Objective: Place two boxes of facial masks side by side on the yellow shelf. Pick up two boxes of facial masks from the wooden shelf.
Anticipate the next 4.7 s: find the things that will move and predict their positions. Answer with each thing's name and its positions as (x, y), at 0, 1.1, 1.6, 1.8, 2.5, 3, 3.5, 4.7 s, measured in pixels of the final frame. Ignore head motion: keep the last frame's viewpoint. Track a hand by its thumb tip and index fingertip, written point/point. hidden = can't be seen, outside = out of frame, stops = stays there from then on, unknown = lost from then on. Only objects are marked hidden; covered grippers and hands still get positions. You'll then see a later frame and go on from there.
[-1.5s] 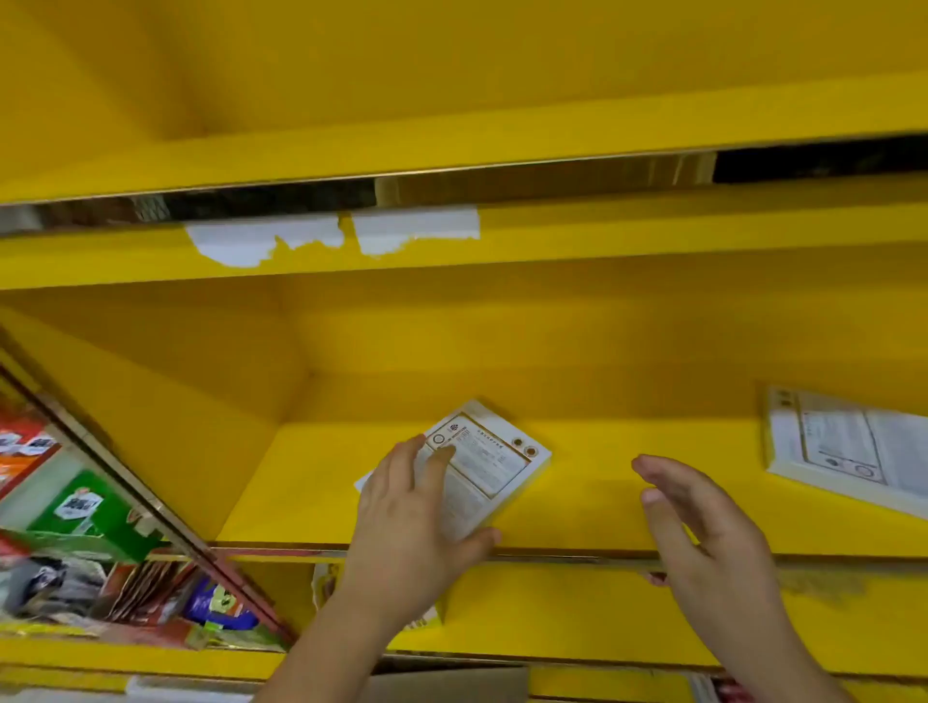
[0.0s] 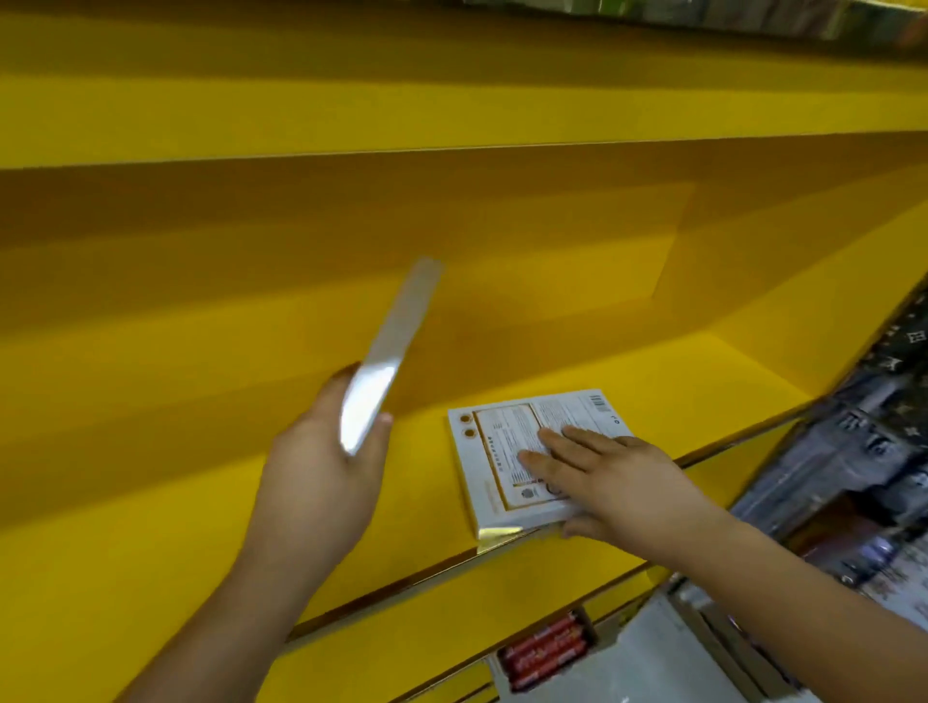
white facial mask box: (389, 355) outside outside outside outside hidden hidden hidden
white facial mask box: (544, 461) (228, 539) outside outside outside hidden hidden hidden
left hand: (384, 410)/(373, 371) outside outside outside outside unknown
right hand: (566, 557)/(535, 464) (257, 512)/(255, 504) (24, 574)/(25, 565) outside outside unknown

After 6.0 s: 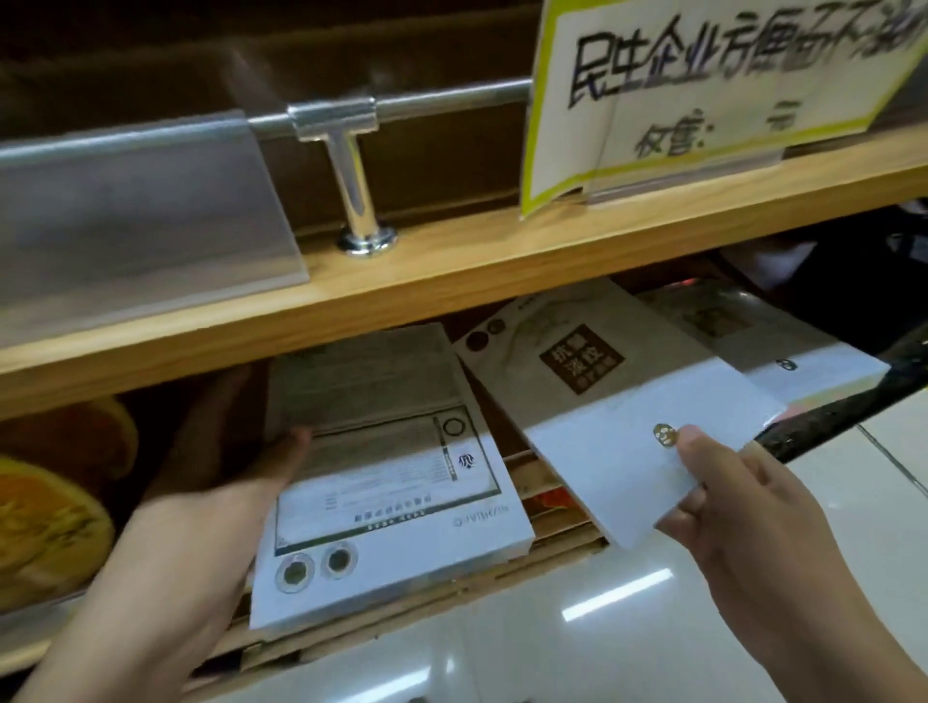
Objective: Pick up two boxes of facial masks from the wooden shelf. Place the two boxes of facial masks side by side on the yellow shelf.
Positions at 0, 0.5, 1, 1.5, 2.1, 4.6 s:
white facial mask box: hidden hidden (408, 532) (440, 457) (425, 448) hidden
white facial mask box: (616, 399) (580, 417) (604, 427) (644, 417) (594, 426) hidden
right hand: (675, 428)/(692, 468) (669, 438)/(633, 420) (677, 461)/(636, 452) (709, 454)/(671, 450) (668, 484)/(622, 431) unknown

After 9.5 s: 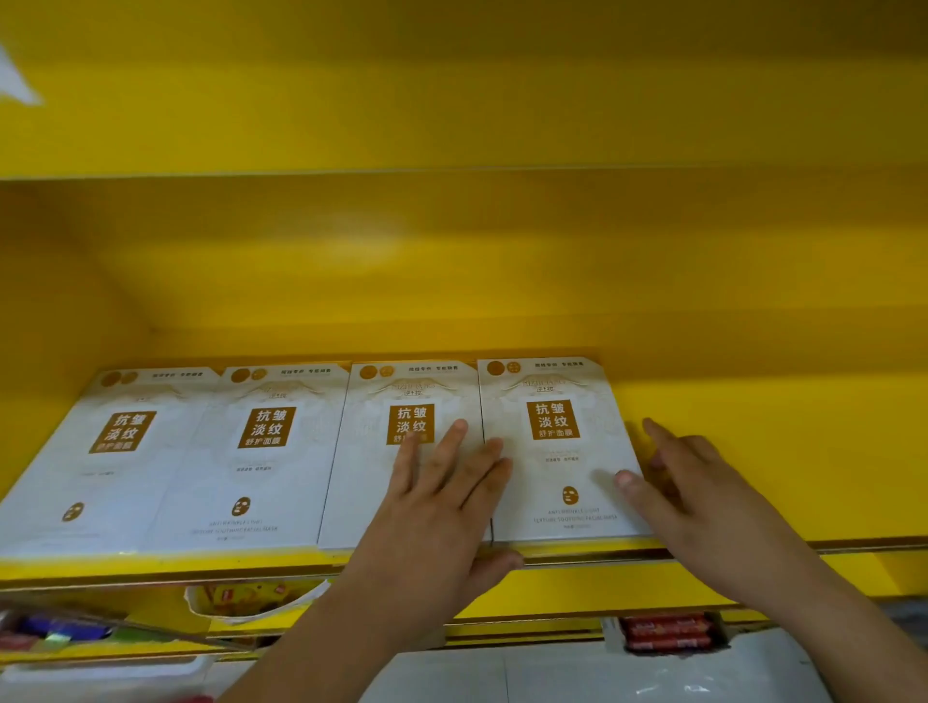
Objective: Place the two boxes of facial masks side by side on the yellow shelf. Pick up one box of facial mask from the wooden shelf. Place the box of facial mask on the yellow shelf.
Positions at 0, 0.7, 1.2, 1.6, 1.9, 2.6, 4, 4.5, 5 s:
right hand: (623, 475)/(635, 421) outside unknown

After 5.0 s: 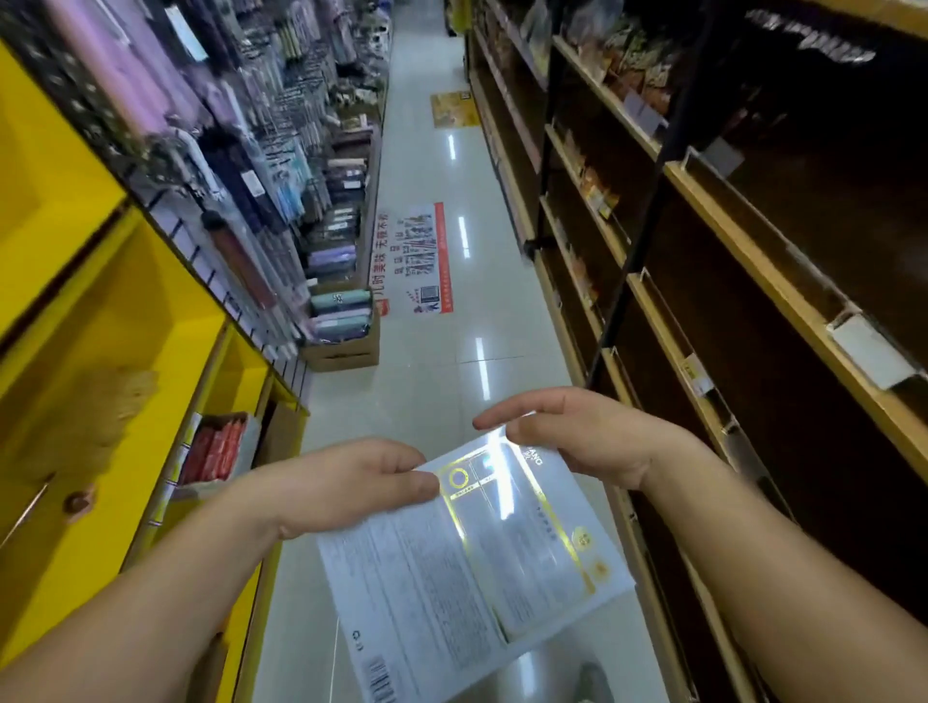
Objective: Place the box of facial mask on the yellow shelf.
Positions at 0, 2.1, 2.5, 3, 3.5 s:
white facial mask box: (471, 565) outside outside outside outside
left hand: (445, 487)/(422, 509) outside outside outside outside
right hand: (509, 427)/(478, 428) outside outside outside outside

